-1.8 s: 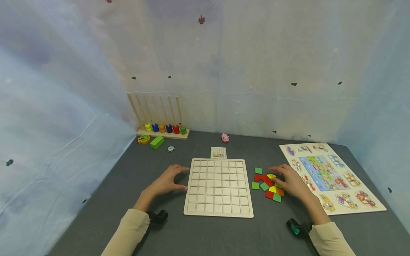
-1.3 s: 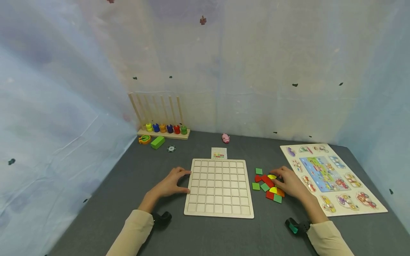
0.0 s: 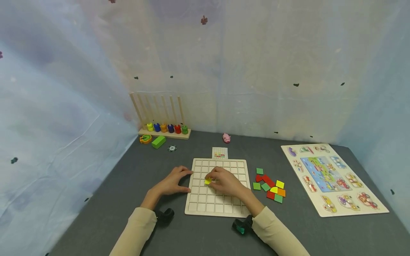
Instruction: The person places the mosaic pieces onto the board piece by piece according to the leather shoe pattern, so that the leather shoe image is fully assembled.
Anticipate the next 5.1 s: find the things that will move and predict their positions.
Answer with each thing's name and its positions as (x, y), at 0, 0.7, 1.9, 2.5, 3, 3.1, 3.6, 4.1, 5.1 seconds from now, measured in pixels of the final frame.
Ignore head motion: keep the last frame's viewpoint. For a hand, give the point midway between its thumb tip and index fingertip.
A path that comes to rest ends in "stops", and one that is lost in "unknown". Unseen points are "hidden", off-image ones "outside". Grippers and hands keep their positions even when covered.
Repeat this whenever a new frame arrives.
yellow quarter-circle tile: (274, 190) (274, 190) hidden (274, 189) (261, 180) (251, 181) (222, 183) (221, 183) (219, 183)
right hand: (205, 183) (201, 185) (263, 185) (272, 190) (259, 183) (250, 182) (220, 181) (215, 186) (267, 185)

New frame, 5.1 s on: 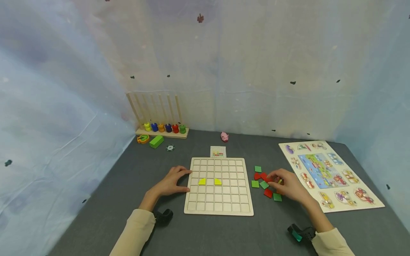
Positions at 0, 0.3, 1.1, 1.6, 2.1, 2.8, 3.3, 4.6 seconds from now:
orange square tile: (279, 190) (279, 190) (274, 184) (228, 185) (203, 189) stops
right hand: (266, 182) (276, 189) (272, 187) (225, 183) (202, 187) (199, 191) (212, 183) (275, 182)

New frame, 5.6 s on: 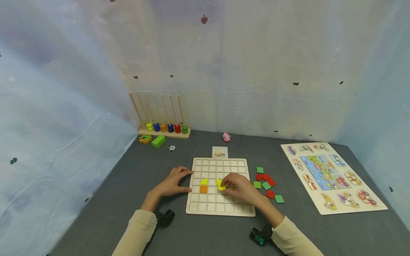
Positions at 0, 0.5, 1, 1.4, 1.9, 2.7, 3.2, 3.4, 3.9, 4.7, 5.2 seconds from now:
yellow square tile: (222, 188) (212, 191) stops
green square tile: (266, 186) (266, 186) (266, 186) (266, 186) (266, 186) (265, 187) (244, 186) (234, 187) (211, 196) (202, 197) (203, 197)
right hand: (220, 190) (212, 194) (210, 189) (231, 181) (254, 185) (263, 189) (241, 186) (231, 188) (208, 198) (201, 201) (211, 187)

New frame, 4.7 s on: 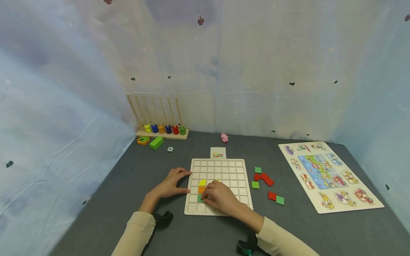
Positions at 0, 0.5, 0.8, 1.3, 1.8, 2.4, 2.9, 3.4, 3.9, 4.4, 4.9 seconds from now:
red square tile: (265, 177) (265, 177) (265, 177) (265, 177) (265, 177) (262, 175) (234, 182) (211, 199) stops
right hand: (200, 201) (209, 188) (224, 182) (246, 178) (259, 177) (259, 175) (231, 183) (209, 203) (208, 203) (209, 199) (231, 182)

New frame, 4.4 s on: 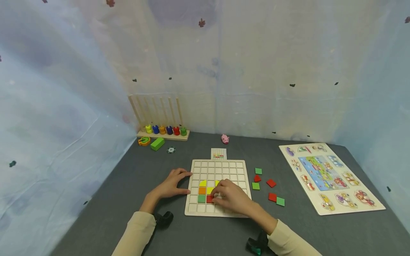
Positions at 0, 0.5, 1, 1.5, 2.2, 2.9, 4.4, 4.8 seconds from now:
red square tile: (271, 183) (271, 183) (271, 183) (271, 183) (271, 183) (239, 192) (219, 200) (219, 200)
right hand: (210, 199) (231, 183) (254, 180) (266, 184) (267, 183) (235, 194) (224, 195) (241, 186)

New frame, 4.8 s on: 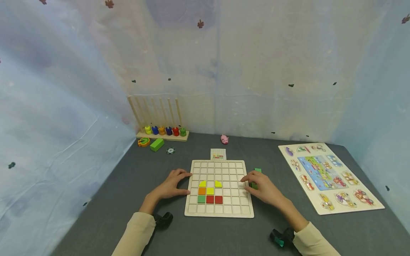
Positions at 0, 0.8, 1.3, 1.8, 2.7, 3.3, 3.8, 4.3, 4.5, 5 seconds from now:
light green square tile: (254, 186) (255, 186) (254, 186) (229, 197) (227, 200) stops
green square tile: (280, 201) (280, 201) (280, 201) (280, 201) (280, 201) hidden hidden (281, 201) (278, 198) (250, 196)
right hand: (240, 186) (252, 187) (250, 188) (227, 200) (233, 194) (258, 191) (270, 196) (275, 201) (273, 199) (247, 197)

